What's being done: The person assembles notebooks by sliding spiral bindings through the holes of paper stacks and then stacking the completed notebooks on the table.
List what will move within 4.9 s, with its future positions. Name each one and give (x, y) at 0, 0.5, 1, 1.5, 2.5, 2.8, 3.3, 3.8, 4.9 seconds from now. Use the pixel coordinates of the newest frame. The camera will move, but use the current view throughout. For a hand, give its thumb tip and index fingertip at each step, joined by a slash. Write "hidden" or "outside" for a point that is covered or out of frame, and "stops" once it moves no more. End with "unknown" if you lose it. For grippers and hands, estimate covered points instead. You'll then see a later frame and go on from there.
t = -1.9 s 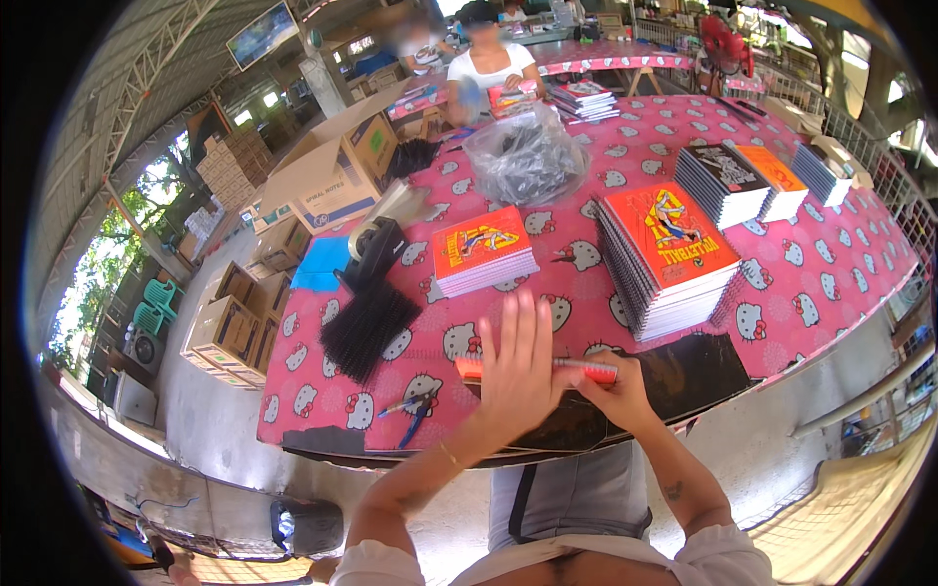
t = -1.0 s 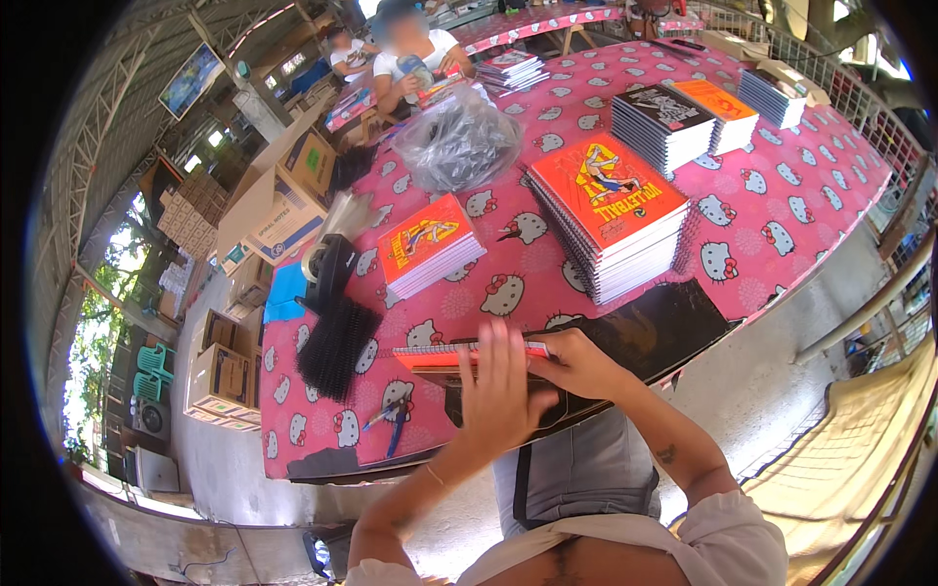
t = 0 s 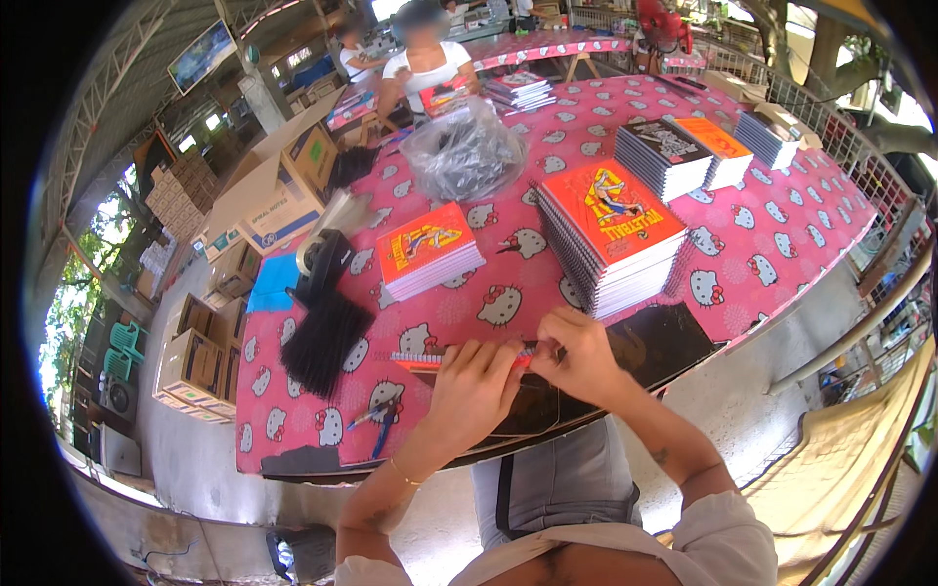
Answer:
orange volleyball notebook: (469, 360) (613, 165) (613, 211) (606, 206) stops
orange volleyball notebook: (425, 242) (425, 242) (425, 242) (428, 241) (487, 359) (535, 349) (526, 345) (525, 346) (519, 349)
black spiral binding coil: (469, 355) (577, 195) (574, 221) (566, 220) hidden hidden hidden hidden hidden
black spiral binding coil: hidden hidden hidden hidden hidden hidden hidden (329, 336) (388, 380)
left hand: (513, 365)/(517, 345) (568, 223)/(596, 208) (565, 245)/(587, 223) (417, 268)/(419, 256) (420, 384)/(410, 356) (372, 351)/(362, 347) (355, 351)/(340, 336) (350, 339)/(341, 323) (437, 362)/(429, 351)
right hand: (537, 350)/(548, 340) (668, 244)/(677, 210) (670, 247)/(675, 218) (603, 330)/(611, 288) (530, 369)/(544, 331) (570, 358)/(579, 333) (563, 354)/(570, 326) (586, 347)/(599, 296) (464, 361)/(460, 350)

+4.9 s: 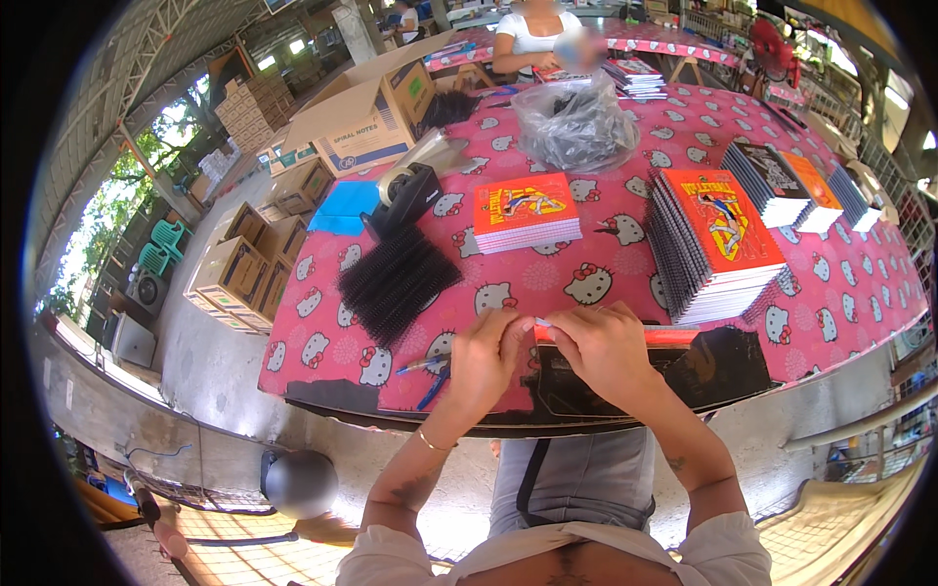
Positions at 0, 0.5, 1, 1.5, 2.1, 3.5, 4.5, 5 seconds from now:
orange volleyball notebook: (616, 335) (635, 336) (631, 333) (624, 332) (612, 336) (599, 338) (613, 347) (620, 343)
black spiral binding coil: (466, 334) (481, 325) (490, 315) (524, 321) (538, 317) (570, 325) (597, 333) (602, 331)
left hand: (525, 327)/(519, 314) (532, 329)/(533, 307) (553, 336)/(538, 310) (586, 383)/(552, 327) (597, 356)/(566, 295) (633, 387)/(617, 310) (598, 381)/(568, 352) (597, 345)/(586, 329)
right hand: (555, 334)/(554, 321) (556, 337)/(557, 324) (590, 343)/(579, 322) (581, 351)/(573, 315) (615, 339)/(609, 320) (629, 346)/(637, 333) (620, 352)/(625, 340) (618, 353)/(621, 337)

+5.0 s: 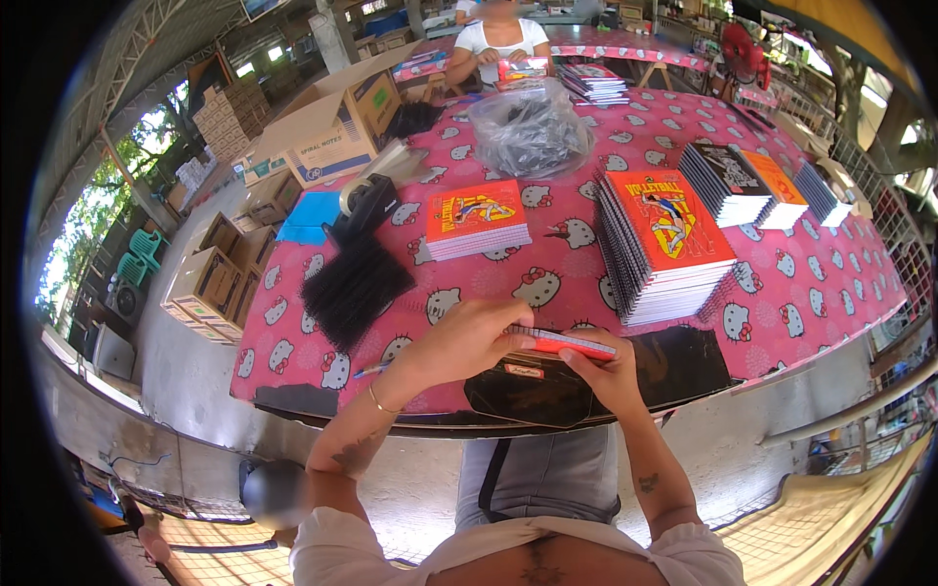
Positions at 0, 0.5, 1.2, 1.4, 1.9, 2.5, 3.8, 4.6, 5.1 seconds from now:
orange volleyball notebook: (548, 341) (547, 341) (530, 332) (524, 336) (521, 335) (517, 333) (566, 275) (679, 209) (677, 209)
black spiral binding coil: (539, 331) (541, 330) (533, 323) (529, 325) (534, 324) (530, 323) (572, 230) (618, 215) (637, 210)
left hand: (534, 345)/(524, 329) (526, 338)/(520, 321) (577, 364)/(546, 294) (577, 392)/(554, 323) (580, 398)/(555, 323) (585, 390)/(564, 319) (506, 246)/(520, 225) (676, 174)/(680, 150) (477, 236)/(477, 224)
right hand: (561, 353)/(563, 337) (562, 351)/(562, 336) (567, 350)/(566, 337) (567, 355)/(557, 336) (561, 358)/(551, 334) (559, 360)/(550, 332) (715, 284)/(729, 261) (776, 243)/(824, 235) (636, 257)/(645, 225)

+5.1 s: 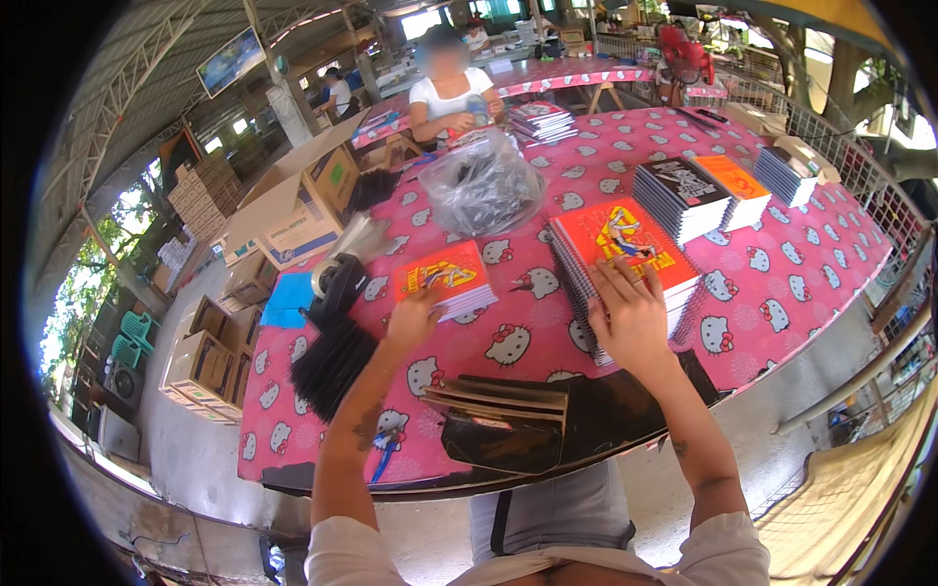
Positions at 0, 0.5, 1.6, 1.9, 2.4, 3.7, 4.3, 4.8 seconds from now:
orange volleyball notebook: (443, 275) (519, 375) (517, 400) stops
black spiral binding coil: hidden hidden hidden (345, 363) (376, 397) (389, 411) (402, 397) (415, 394)
left hand: (445, 304)/(443, 292) (484, 348)/(499, 330) (366, 371)/(356, 360) (363, 368)/(356, 363) (377, 402)/(375, 382) (435, 406)/(431, 392) (443, 398)/(440, 375) (451, 403)/(446, 381)
right hand: (593, 301)/(596, 268) (565, 403)/(569, 372) (550, 405)/(560, 378) (557, 396)/(562, 381) (573, 390)/(587, 360) (464, 397)/(460, 389) (468, 398)/(464, 388) (503, 399)/(490, 389)

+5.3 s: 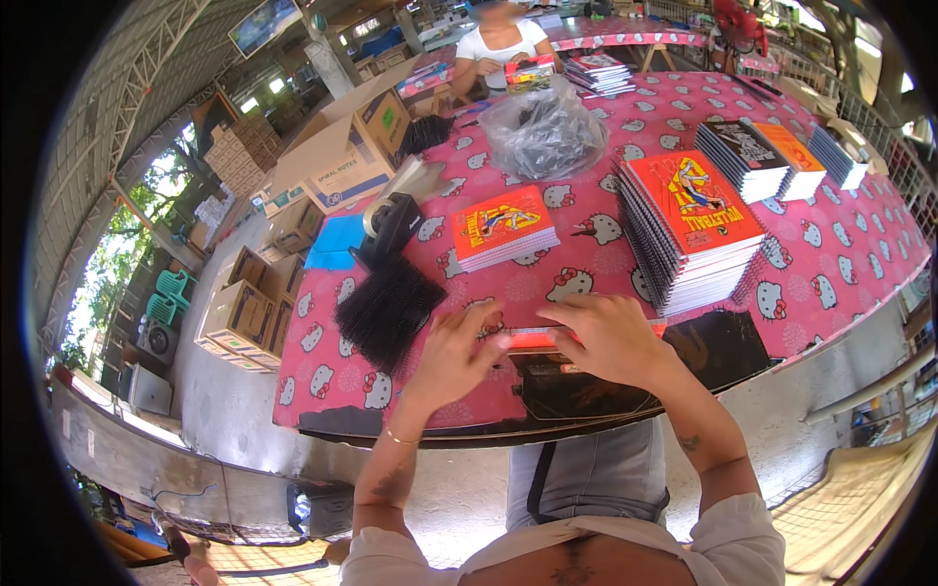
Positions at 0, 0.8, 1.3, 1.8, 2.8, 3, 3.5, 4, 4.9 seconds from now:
orange volleyball notebook: (580, 337) (577, 335) (574, 339) (573, 336) (567, 337) (565, 334) (559, 334) (559, 329) (553, 336)
black spiral binding coil: (476, 334) (495, 330) (518, 331) (535, 325) (556, 328) (561, 325) (555, 327) stops
left hand: (507, 329)/(495, 304) (529, 341)/(518, 301) (564, 379)/(524, 327) (576, 389)/(544, 337) (588, 396)/(565, 339) (591, 366)/(558, 303) (600, 363)/(556, 298) (608, 360)/(565, 290) (596, 335)/(591, 325)
right hand: (557, 334)/(550, 321) (563, 342)/(558, 327) (591, 336)/(575, 316) (581, 333)/(574, 318) (592, 343)/(591, 326) (589, 348)/(589, 330) (599, 345)/(589, 325) (594, 352)/(585, 328) (620, 338)/(625, 326)

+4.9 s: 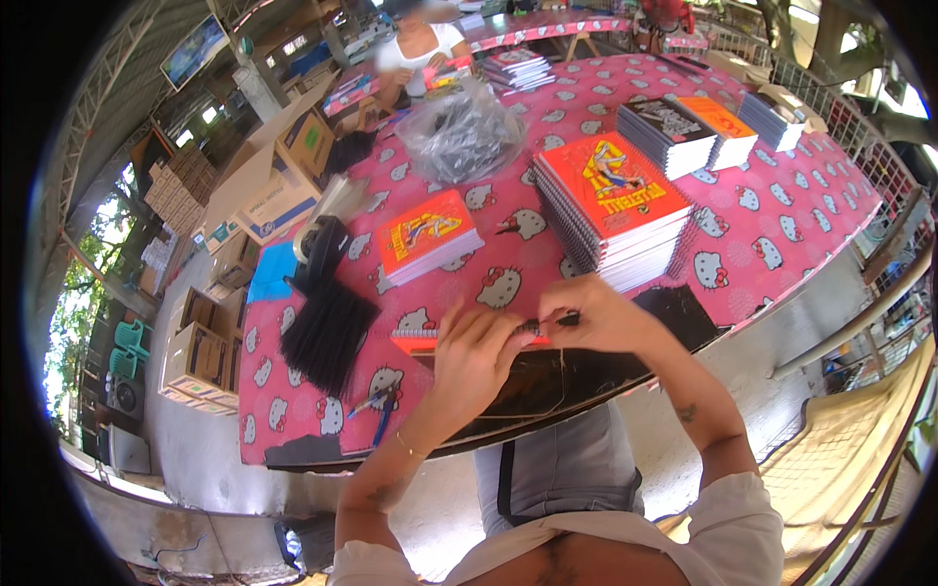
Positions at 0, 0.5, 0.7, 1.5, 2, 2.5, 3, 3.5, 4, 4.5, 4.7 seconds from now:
orange volleyball notebook: (473, 341) (604, 114) (611, 181) stops
orange volleyball notebook: (427, 230) (427, 230) (427, 230) (464, 236) (530, 323) (517, 327) (516, 330) (512, 331) stops
black spiral binding coil: (473, 333) (542, 153) (557, 197) (566, 196) hidden hidden hidden hidden hidden hidden hidden
left hand: (523, 333)/(517, 324) (538, 173)/(566, 149) (561, 216)/(586, 198) (427, 232)/(428, 217) (483, 327)/(495, 305) (383, 323)/(367, 309) (428, 347)/(421, 331) (429, 356)/(423, 343) (431, 352)/(425, 344) (425, 342)/(417, 328) (436, 355)/(431, 335)
right hand: (549, 333)/(552, 320) (678, 216)/(683, 187) (668, 219)/(671, 192) (575, 322)/(591, 263) (555, 347)/(559, 319) (555, 339)/(564, 305) (467, 347)/(460, 331) (455, 340)/(456, 332) (452, 346)/(459, 334) (455, 345)/(453, 338) (445, 347)/(450, 336)

